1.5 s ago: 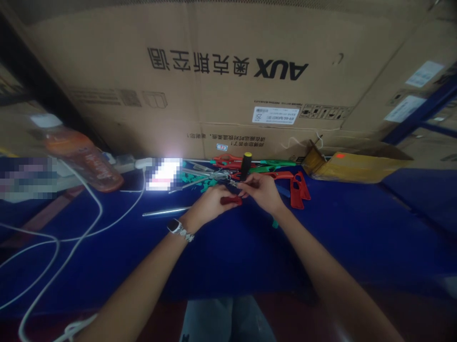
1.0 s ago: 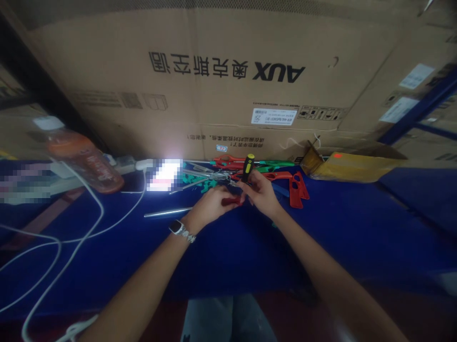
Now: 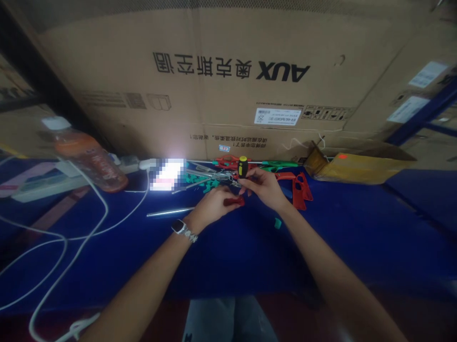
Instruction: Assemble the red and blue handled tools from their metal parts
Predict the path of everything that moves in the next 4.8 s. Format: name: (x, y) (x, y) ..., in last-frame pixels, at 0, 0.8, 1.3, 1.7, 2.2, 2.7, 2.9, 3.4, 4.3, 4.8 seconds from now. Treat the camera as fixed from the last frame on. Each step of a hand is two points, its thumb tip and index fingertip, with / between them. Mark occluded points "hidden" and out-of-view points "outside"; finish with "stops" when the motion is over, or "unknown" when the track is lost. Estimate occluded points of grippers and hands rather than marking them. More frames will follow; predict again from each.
black and yellow screwdriver: (243, 172) (254, 174) (246, 172) (252, 173) (249, 173) (253, 173) (250, 171) (250, 172) (251, 172) (258, 168)
right hand: (240, 181)/(248, 179) (246, 183)/(242, 180) (243, 176)/(242, 177) (239, 175)/(245, 174) (235, 177)/(248, 176) (237, 176)/(247, 174) (241, 178)/(243, 176) (237, 179)/(243, 175) (245, 179)/(245, 184) (247, 173)/(253, 181)

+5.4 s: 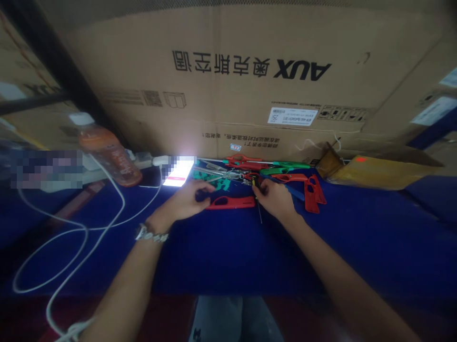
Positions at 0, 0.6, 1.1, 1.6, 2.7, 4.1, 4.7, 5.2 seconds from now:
red lighter handle: (232, 202) (218, 203) (216, 196) (237, 212) (183, 203) (163, 223) (164, 224) (177, 222)
silver metal tube: (184, 208) (194, 206) (192, 195) (205, 161) (166, 142) (174, 161) (177, 163) (219, 166)
small green plastic collar: hidden hidden hidden hidden hidden hidden (202, 169) (252, 169)
left hand: (212, 200)/(217, 193) (202, 207)/(204, 206) (201, 196)/(203, 195) (222, 185)/(223, 180) (180, 163)/(190, 175) (179, 177)/(187, 190) (181, 177)/(189, 192) (208, 183)/(207, 200)
right hand: (254, 187)/(260, 191) (216, 210)/(215, 199) (208, 203)/(209, 200) (217, 193)/(219, 195) (221, 185)/(222, 193) (199, 175)/(203, 174) (202, 171)/(199, 170) (253, 162)/(251, 165)

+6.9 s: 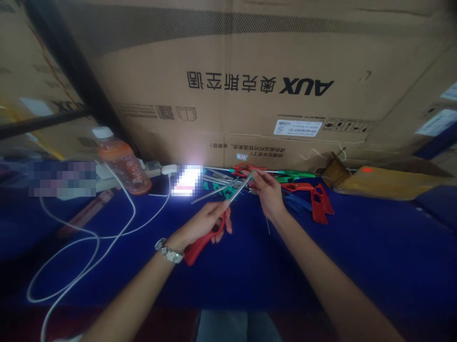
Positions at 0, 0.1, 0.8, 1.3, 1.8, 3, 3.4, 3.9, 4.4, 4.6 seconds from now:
red lighter handle: (204, 241) (203, 241) (209, 241) (203, 239) (210, 214) hidden hidden (222, 207) (219, 213) (216, 219)
silver metal tube: (240, 189) (240, 188) (239, 185) (237, 183) (238, 190) (236, 196) (255, 193) (252, 178) (246, 174) (243, 174)
small green plastic collar: (251, 174) (251, 173) (249, 169) (250, 168) (258, 175) (266, 185) (238, 201) (234, 192) (227, 195) (223, 200)
left hand: (232, 201)/(229, 216) (232, 200)/(229, 216) (231, 200)/(229, 216) (228, 198)/(226, 214) (222, 202)/(217, 213) (216, 204)/(214, 207) (221, 204)/(217, 211) (222, 185)/(222, 206) stops
right hand: (252, 172)/(251, 171) (251, 172)/(251, 172) (245, 166)/(248, 170) (244, 166)/(245, 172) (250, 175)/(253, 184) (254, 183)/(261, 201) (239, 190)/(242, 204) (232, 184)/(242, 185) (226, 187)/(229, 190) (221, 191)/(227, 196)

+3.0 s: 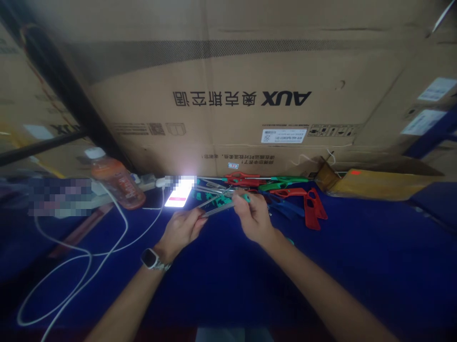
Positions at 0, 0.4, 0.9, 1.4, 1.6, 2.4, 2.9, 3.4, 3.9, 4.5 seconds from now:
red lighter handle: hidden hidden (211, 219) (209, 225) (205, 232) (213, 218) (212, 219) (209, 216) (211, 235) (222, 217)
silver metal tube: (221, 208) (241, 204) (239, 189) (233, 186) (230, 186) (247, 193) (248, 193) (244, 183) (239, 180) (255, 178)
small green plastic collar: (246, 198) (222, 214) (221, 204) (214, 207) (211, 212) (225, 206) (223, 212) (224, 205) (226, 205) (239, 198)
left hand: (204, 217)/(204, 220) (209, 216)/(206, 223) (211, 197)/(212, 218) (211, 196)/(215, 219) (209, 196)/(215, 219) (220, 217)/(223, 213) (221, 219)/(225, 219) (224, 212)/(223, 223) (222, 207)/(225, 211) (228, 222)/(223, 223)
right hand: (234, 197)/(243, 213) (222, 204)/(227, 216) (218, 197)/(230, 197) (212, 200)/(217, 202) (207, 204)/(215, 208) (223, 199)/(230, 207) (220, 204)/(230, 210) (224, 200)/(225, 204) (223, 200)/(227, 205) (231, 192)/(237, 200)

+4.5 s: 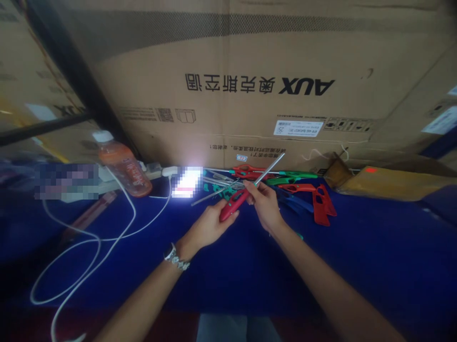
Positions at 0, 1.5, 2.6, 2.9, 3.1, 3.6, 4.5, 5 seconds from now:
red lighter handle: (232, 207) (263, 165) (261, 158) (265, 161) (265, 158) (269, 161) (264, 168) (266, 169)
silver metal tube: (268, 169) (233, 160) (229, 143) (227, 149) (226, 146) (230, 151) (230, 162) (229, 168)
small green plastic collar: (250, 189) (249, 163) (248, 152) (252, 158) (250, 156) (255, 159) (251, 166) (249, 169)
assembled red long-neck lighter: hidden (258, 173) (248, 158) (252, 161) (252, 158) (261, 162) (256, 167) (253, 171)
bunch of red handle shells: hidden (265, 167) (265, 167) (265, 167) (263, 166) (263, 168) (255, 163) (252, 151)
left hand: (238, 212)/(231, 214) (241, 172)/(244, 171) (244, 157)/(245, 158) (244, 177)/(247, 167) (245, 173)/(249, 163) (243, 176)/(246, 170) (231, 168)/(238, 163) (233, 159)/(236, 151)
right hand: (243, 182)/(248, 191) (269, 170)/(261, 158) (263, 165)/(262, 155) (270, 165)/(266, 159) (269, 163)/(266, 158) (271, 165)/(271, 161) (273, 172)/(266, 166) (267, 172)/(264, 161)

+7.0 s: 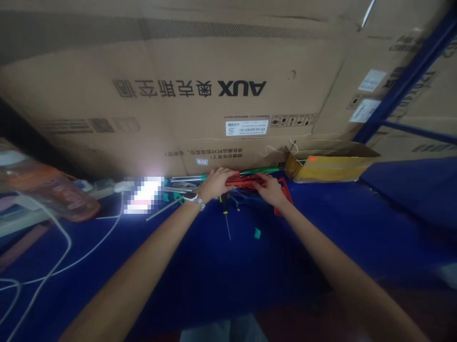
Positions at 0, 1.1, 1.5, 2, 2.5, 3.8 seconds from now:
left hand: (235, 186)/(240, 174) (180, 205)/(184, 201) (223, 206)/(227, 205) (220, 201)/(222, 201) (220, 202)/(222, 203) (172, 199)/(177, 196)
right hand: (253, 183)/(253, 174) (216, 204)/(214, 203) (253, 208)/(245, 204) (250, 203)/(248, 196) (245, 198)/(246, 198) (212, 193)/(208, 190)

